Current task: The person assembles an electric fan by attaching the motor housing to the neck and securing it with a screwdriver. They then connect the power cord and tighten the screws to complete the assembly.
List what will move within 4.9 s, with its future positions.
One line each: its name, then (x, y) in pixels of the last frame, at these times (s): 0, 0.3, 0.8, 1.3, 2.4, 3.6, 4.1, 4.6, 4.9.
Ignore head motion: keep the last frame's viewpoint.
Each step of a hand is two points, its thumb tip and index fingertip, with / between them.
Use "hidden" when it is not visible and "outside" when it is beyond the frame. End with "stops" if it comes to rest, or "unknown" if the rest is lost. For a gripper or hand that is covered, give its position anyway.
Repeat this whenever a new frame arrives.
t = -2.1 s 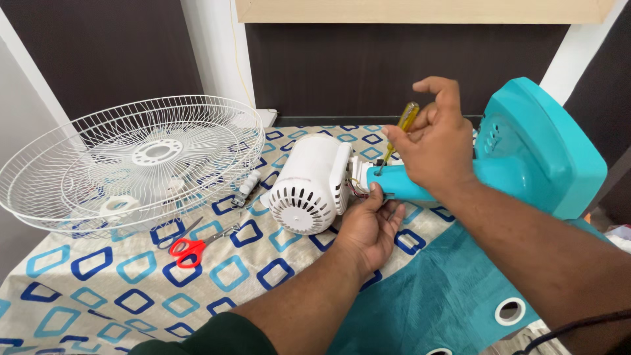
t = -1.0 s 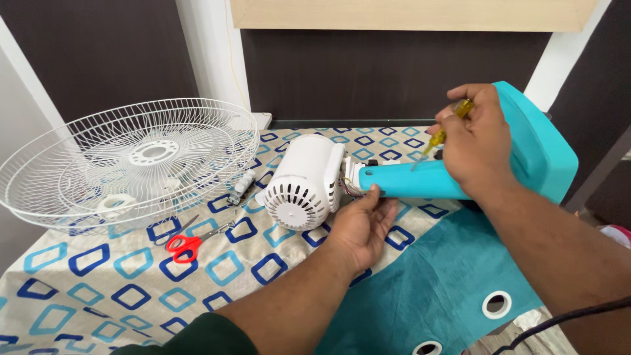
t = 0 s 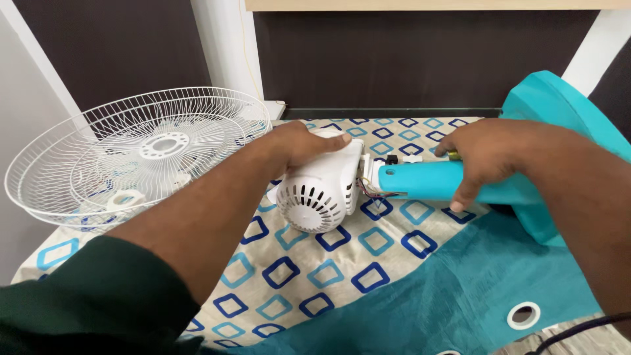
teal fan body with white motor housing: (449, 181) (457, 190) (459, 158) (480, 128) (473, 170) (464, 166) (454, 166) (445, 164) (445, 164)
yellow-handled screwdriver: (455, 155) (442, 163) (491, 149) (549, 132) (545, 165) (525, 176) (455, 166) (418, 226) (416, 223)
left hand: (348, 140)/(306, 143) (358, 148)/(306, 131) (349, 124)/(312, 107) (367, 134)/(318, 96) (349, 222)/(323, 126) (343, 223)/(328, 168) (324, 238)/(314, 179) (207, 253)/(201, 239) (186, 254)/(178, 242)
right hand: (462, 216)/(441, 150) (471, 219)/(432, 172) (464, 201)/(446, 133) (449, 158)/(465, 112) (441, 190)/(445, 154) (437, 189)/(443, 161) (446, 177)/(445, 160) (397, 231)/(406, 228) (395, 188)/(409, 196)

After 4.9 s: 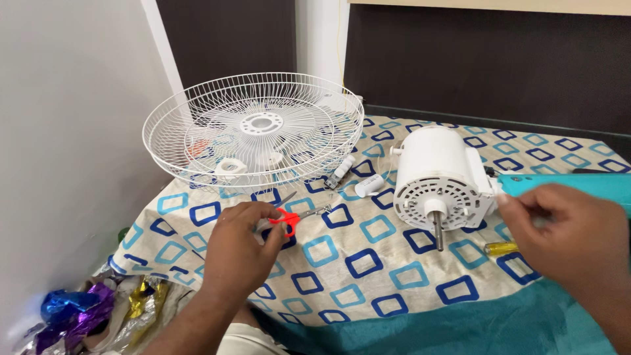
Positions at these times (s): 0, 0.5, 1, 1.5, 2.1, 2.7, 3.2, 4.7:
teal fan body with white motor housing: (582, 192) (582, 192) (582, 192) (582, 192) (582, 192) (603, 198) (603, 197) (605, 203)
small white wing knob screw: (520, 177) (520, 177) (520, 177) (520, 177) (533, 142) (566, 148) (541, 164) (529, 171)
left hand: (282, 229)/(275, 216) (284, 247)/(268, 211) (297, 226)/(283, 209) (396, 197)/(389, 179) (415, 185)/(400, 162) (499, 219)/(496, 177) (501, 219)/(509, 178) (502, 219)/(507, 169)
right hand: (502, 207)/(517, 218) (343, 237)/(325, 194) (362, 257)/(333, 214) (529, 140)/(522, 116) (531, 155)/(528, 135) (557, 158)/(561, 146) (538, 166)/(546, 164) (524, 169)/(547, 178)

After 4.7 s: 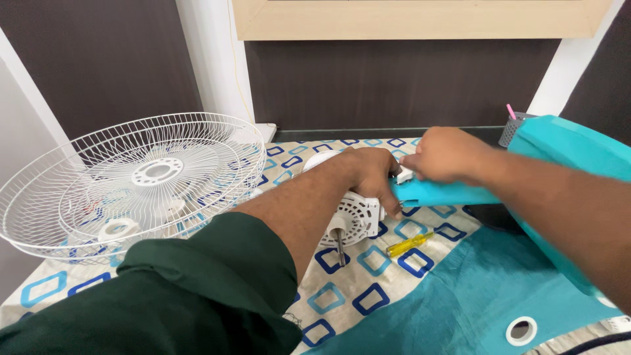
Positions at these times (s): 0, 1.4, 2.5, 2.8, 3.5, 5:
right hand: (404, 172)/(422, 176) (404, 179)/(417, 167) (400, 179)/(418, 173) (403, 162)/(423, 170) (409, 178)/(425, 171) (405, 164)/(415, 163)

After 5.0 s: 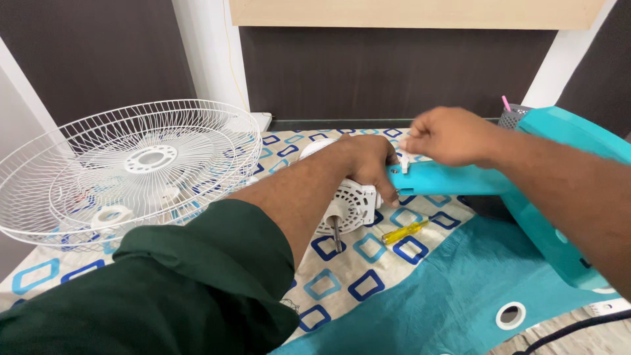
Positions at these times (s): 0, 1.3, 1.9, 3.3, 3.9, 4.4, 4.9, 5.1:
teal fan body with white motor housing: (454, 179) (450, 184) (453, 182) (449, 175) (450, 173) (442, 172) (446, 172) (455, 173)
left hand: (390, 209)/(389, 168) (388, 209)/(388, 172) (388, 208)/(383, 181) (388, 206)/(385, 171) (394, 161)/(397, 130) (297, 182)/(295, 148) (329, 233)/(356, 215) (341, 208)/(351, 198)
right hand: (400, 151)/(409, 151) (402, 154)/(417, 169) (393, 169)/(400, 158) (397, 178)/(396, 153) (426, 205)/(436, 180) (454, 183)/(442, 182) (451, 189)/(438, 175) (446, 184)/(432, 171)

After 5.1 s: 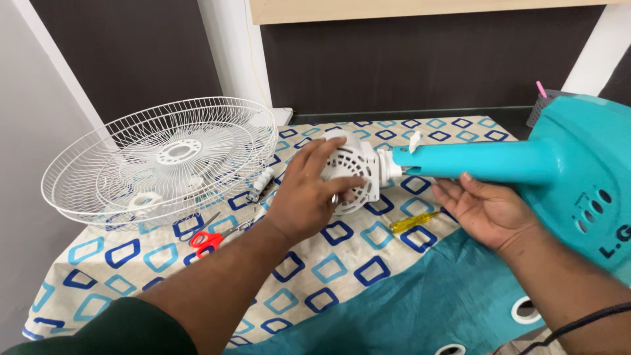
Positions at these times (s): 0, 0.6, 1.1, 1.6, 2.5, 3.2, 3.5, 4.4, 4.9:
teal fan body with white motor housing: (468, 161) (471, 151) (462, 158) (453, 149) (448, 153) (446, 152) (446, 152) (441, 156) (444, 158)
yellow-handled screwdriver: (418, 220) (418, 220) (418, 220) (418, 220) (418, 220) (469, 121) (447, 105) (410, 108) (402, 107)
small white wing knob screw: (415, 141) hidden hidden hidden hidden hidden hidden (411, 179) (410, 178)
left hand: (351, 195)/(361, 186) (364, 111)/(354, 124) (350, 107)/(345, 127) (342, 112)/(336, 123) (312, 106)/(308, 112) (425, 173)/(423, 180) (413, 182)/(405, 167) stops
right hand: (461, 173)/(448, 160) (473, 133)/(457, 140) (466, 159)/(453, 158) (454, 147)/(444, 149) (445, 170)/(441, 177) (462, 129)/(474, 110) (440, 102)/(468, 67) (410, 89)/(417, 76) (403, 94)/(405, 71)

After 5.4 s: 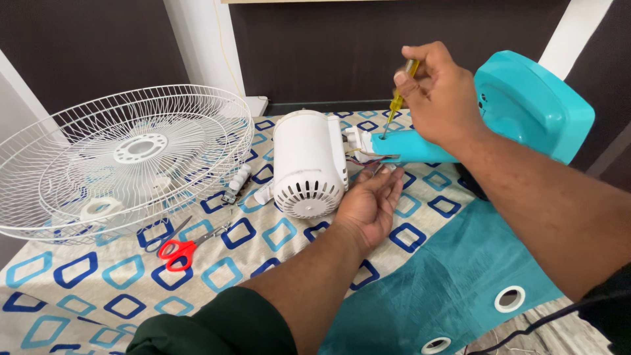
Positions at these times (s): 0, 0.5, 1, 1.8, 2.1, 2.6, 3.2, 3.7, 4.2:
yellow-handled screwdriver: (399, 95) (390, 86) (386, 91) (396, 91) (394, 92) (393, 91) (399, 92) (394, 94) (392, 93)
right hand: (395, 75)/(405, 51) (388, 73)/(395, 43) (384, 75)/(394, 48) (389, 78)/(408, 58) (386, 81)/(402, 50) (385, 82)/(397, 54) (386, 84)/(420, 50) (384, 90)/(396, 52) (389, 85)/(389, 57)

